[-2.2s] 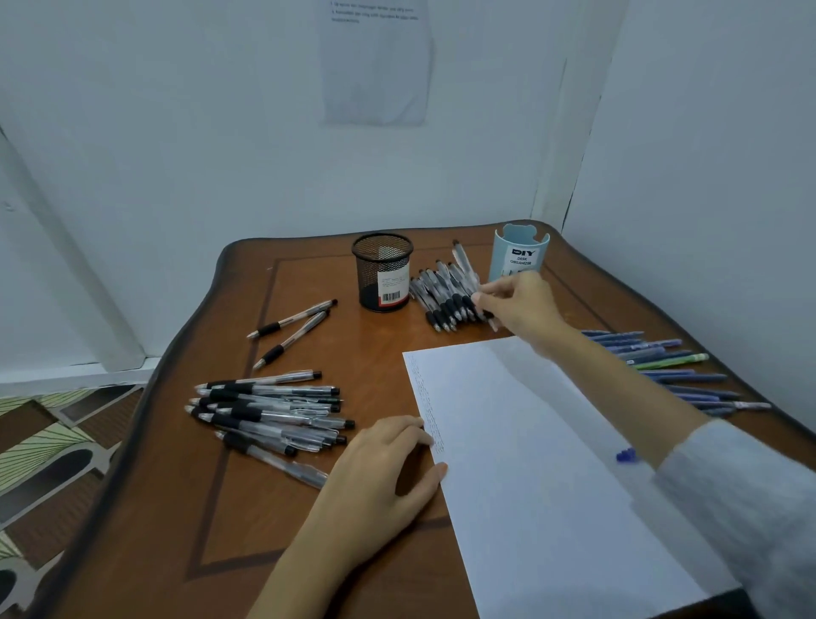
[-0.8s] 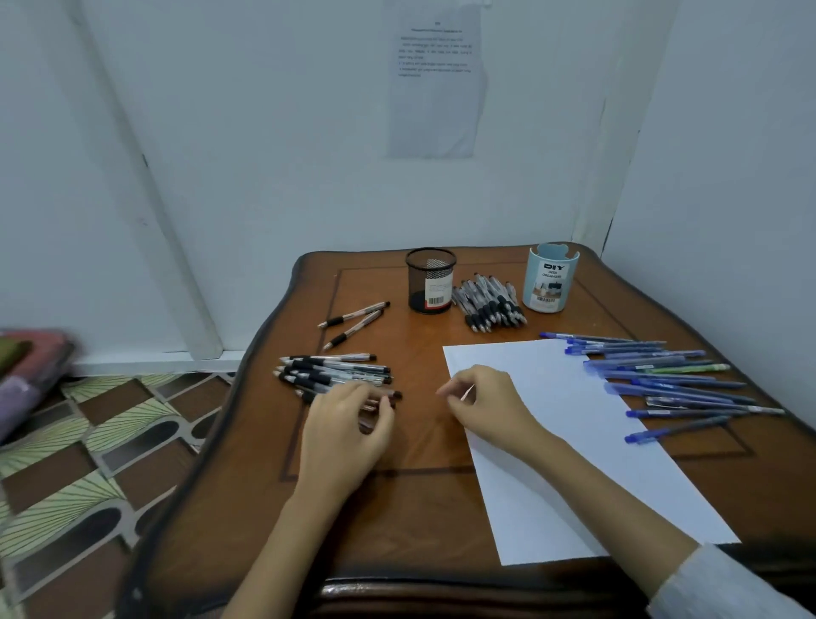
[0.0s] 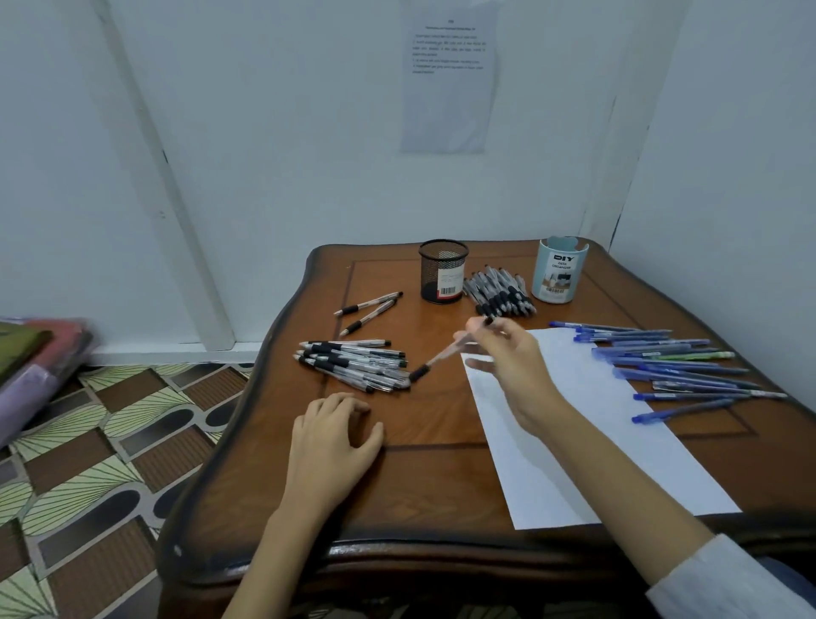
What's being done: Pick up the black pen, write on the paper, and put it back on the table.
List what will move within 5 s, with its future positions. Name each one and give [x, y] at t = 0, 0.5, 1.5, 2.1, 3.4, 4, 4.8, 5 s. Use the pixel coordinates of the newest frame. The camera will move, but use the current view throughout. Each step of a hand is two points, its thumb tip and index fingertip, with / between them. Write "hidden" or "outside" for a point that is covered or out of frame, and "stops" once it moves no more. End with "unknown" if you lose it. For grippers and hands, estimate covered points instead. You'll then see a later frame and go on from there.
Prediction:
clear pen with black grip: [450, 350] [565, 371] [529, 354] [520, 361] [528, 360] [544, 352] [516, 349] [516, 356]
left hand: [382, 420]/[372, 404] [479, 426]/[476, 405] [502, 445]/[494, 412] [503, 446]/[493, 411] [503, 446]/[493, 410] [503, 447]/[493, 410] [487, 412]/[490, 391] [482, 395]/[481, 381]
right hand: [471, 321]/[463, 324] [571, 301]/[566, 324] [475, 351]/[501, 379] [487, 373]/[503, 383] [493, 375]/[507, 382] [495, 354]/[509, 370] [513, 336]/[487, 354] [515, 347]/[480, 352]

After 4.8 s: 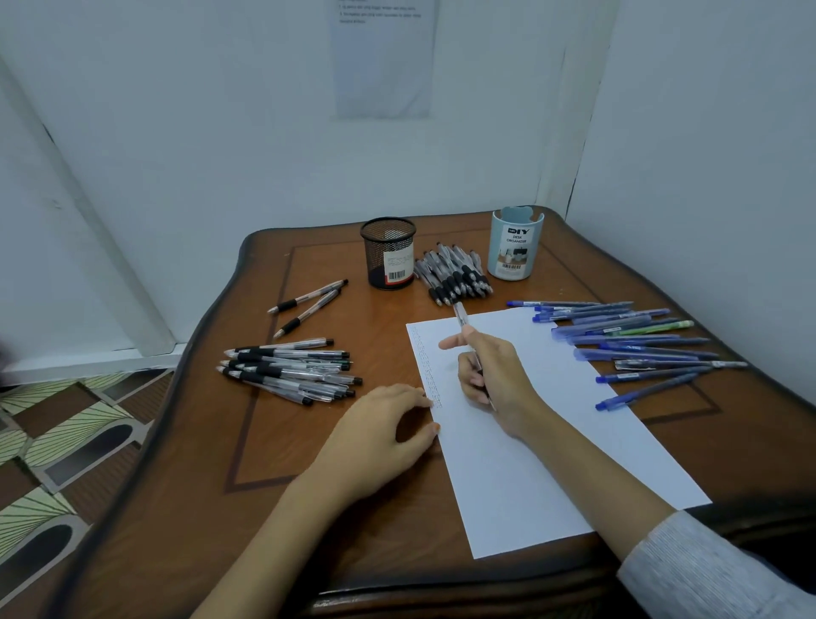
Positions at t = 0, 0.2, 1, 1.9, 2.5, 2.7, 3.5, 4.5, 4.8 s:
clear pen with black grip: [469, 341] [469, 348] [460, 254] hidden hidden hidden hidden hidden hidden
clear pen with black grip: hidden hidden hidden hidden hidden [301, 362] [464, 338] [498, 348] [487, 340]
left hand: [439, 418]/[443, 391] [434, 396]/[433, 379] [439, 390]/[436, 381] [445, 393]/[438, 367] [355, 428]/[356, 429] [363, 433]/[361, 420] [373, 437]/[365, 430] [447, 435]/[439, 415] [447, 434]/[437, 413]
right hand: [465, 326]/[438, 347] [468, 337]/[430, 345] [463, 250]/[464, 248] [458, 316]/[455, 323] [384, 354]/[378, 355] [344, 359]/[341, 352] [455, 278]/[432, 281] [459, 331]/[464, 352] [443, 323]/[449, 357]

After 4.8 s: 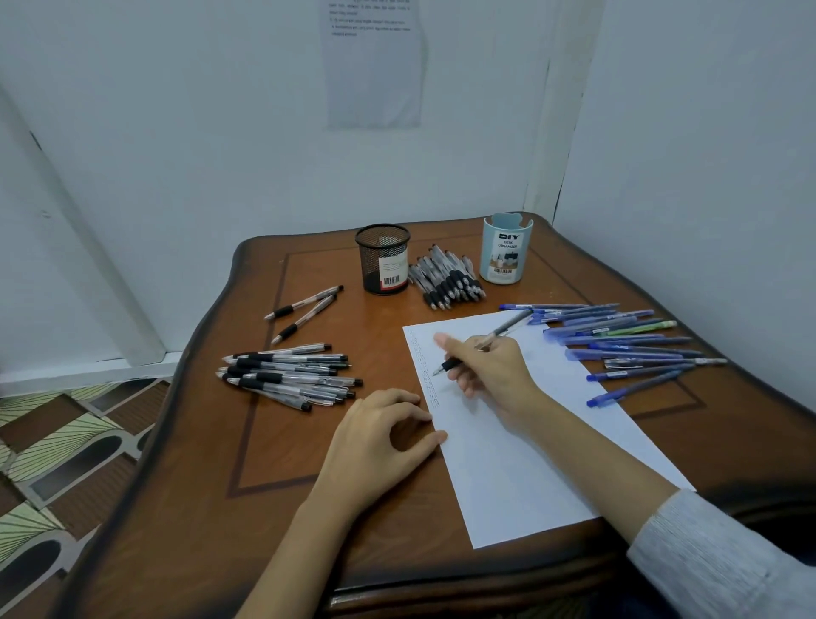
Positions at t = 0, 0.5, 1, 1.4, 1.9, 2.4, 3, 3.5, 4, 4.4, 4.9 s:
clear pen with black grip: [483, 342] [475, 358] [473, 359] [476, 358] [477, 359] [478, 358] [485, 355] [477, 362] [472, 294] [474, 274] hidden
left hand: [447, 434]/[436, 415] [445, 433]/[435, 414] [444, 433]/[436, 413] [444, 433]/[434, 412] [443, 433]/[435, 412] [444, 435]/[436, 412] [446, 427]/[433, 374] [437, 413]/[430, 382] [440, 400]/[435, 376] [444, 411]/[436, 374] [442, 408]/[434, 386]
right hand: [440, 327]/[446, 359] [446, 372]/[463, 384] [441, 372]/[458, 383] [445, 373]/[460, 384] [446, 372]/[462, 383] [448, 371]/[463, 382] [474, 320]/[463, 326] [471, 325]/[447, 345] [469, 300]/[465, 298] [476, 266]/[482, 265] [489, 265]/[490, 268]

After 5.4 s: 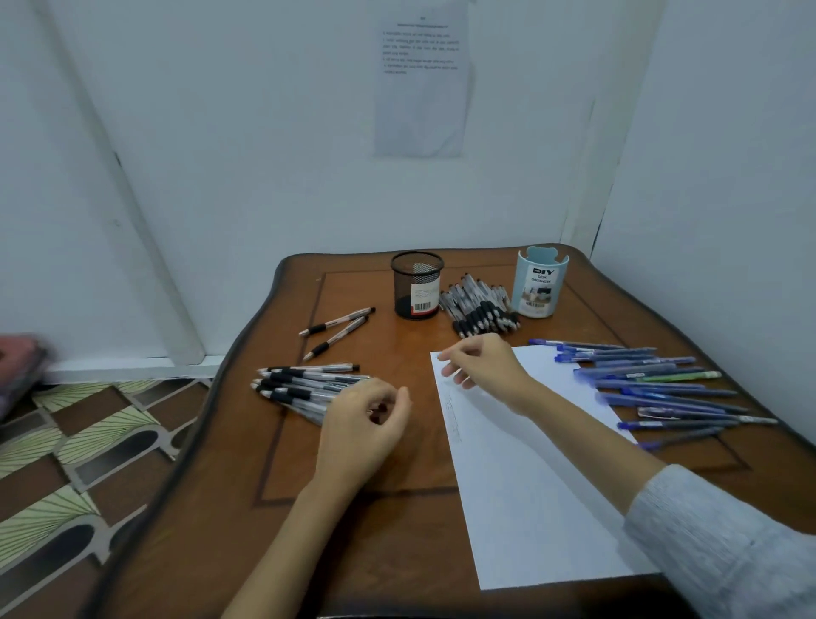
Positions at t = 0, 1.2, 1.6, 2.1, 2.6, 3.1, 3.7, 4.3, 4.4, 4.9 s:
clear pen with black grip: hidden [484, 350] [515, 381] [508, 376] [508, 386] [500, 396] stops
left hand: [408, 389]/[410, 408] [371, 445]/[365, 446] [458, 462]/[452, 435] [465, 469]/[455, 430] [464, 466]/[454, 424] stops
right hand: [453, 353]/[440, 358] [481, 296]/[473, 296] [506, 319]/[483, 315] [495, 347]/[477, 375] [452, 373]/[475, 400] [465, 404]/[482, 419] stops

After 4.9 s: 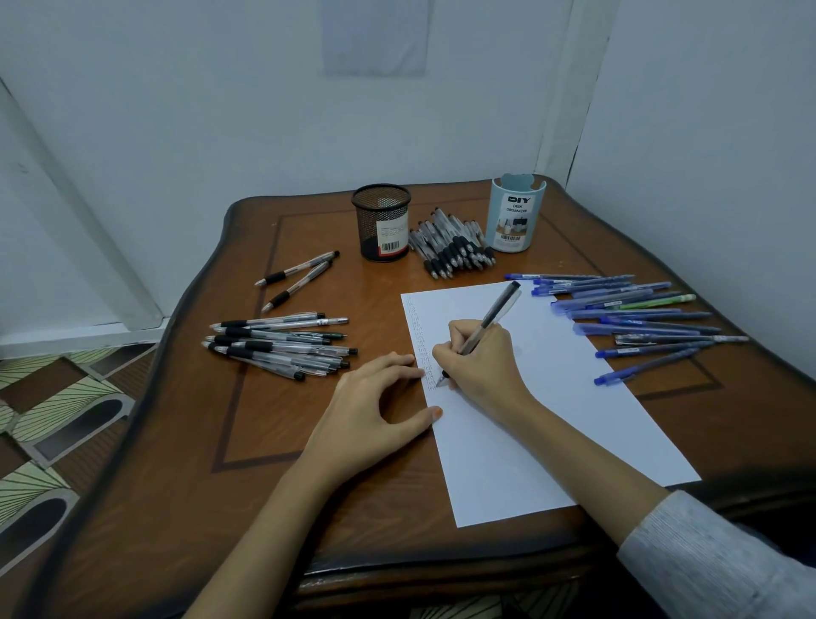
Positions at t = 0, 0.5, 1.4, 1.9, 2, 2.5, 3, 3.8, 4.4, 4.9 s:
clear pen with black grip: [478, 333] [476, 337] [465, 267] [487, 237] [488, 245] hidden hidden hidden hidden hidden
bunch of black-grip pens: [279, 345] [279, 345] [279, 345] [279, 345] [279, 345] [279, 345] [279, 345] [291, 333] [348, 304] [350, 303]
left hand: [442, 407]/[430, 363] [440, 407]/[428, 364] [432, 388]/[435, 349] [432, 385]/[439, 349] [430, 384]/[439, 347] [425, 386]/[433, 351] [367, 374]/[359, 335] [328, 343]/[320, 305] [388, 301]/[377, 278] [409, 353]/[410, 336]
right hand: [443, 347]/[460, 359] [470, 297]/[444, 305] [466, 272]/[460, 270] [489, 229]/[498, 229] [492, 224]/[493, 234] [477, 246]/[473, 258] [427, 313]/[418, 318] [426, 335]/[407, 326] [427, 330]/[408, 325] [456, 319]/[438, 314]

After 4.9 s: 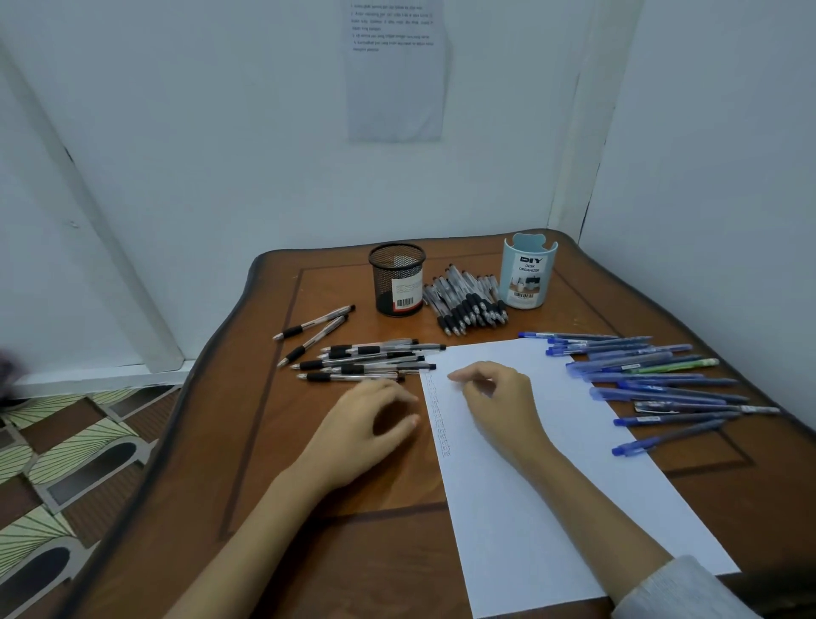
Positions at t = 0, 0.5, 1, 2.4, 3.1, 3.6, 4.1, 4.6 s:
clear pen with black grip: [380, 368] [382, 367] [469, 339] [502, 397] [490, 406] stops
left hand: [420, 418]/[422, 398] [439, 454]/[439, 416] [440, 456]/[439, 418] [448, 480]/[443, 418] stops
right hand: [468, 380]/[450, 374] [425, 362]/[429, 357] [494, 296]/[489, 302] [450, 376]/[462, 402] [459, 408]/[476, 430] [456, 411]/[476, 429] [459, 414]/[478, 432] [464, 409]/[482, 428]

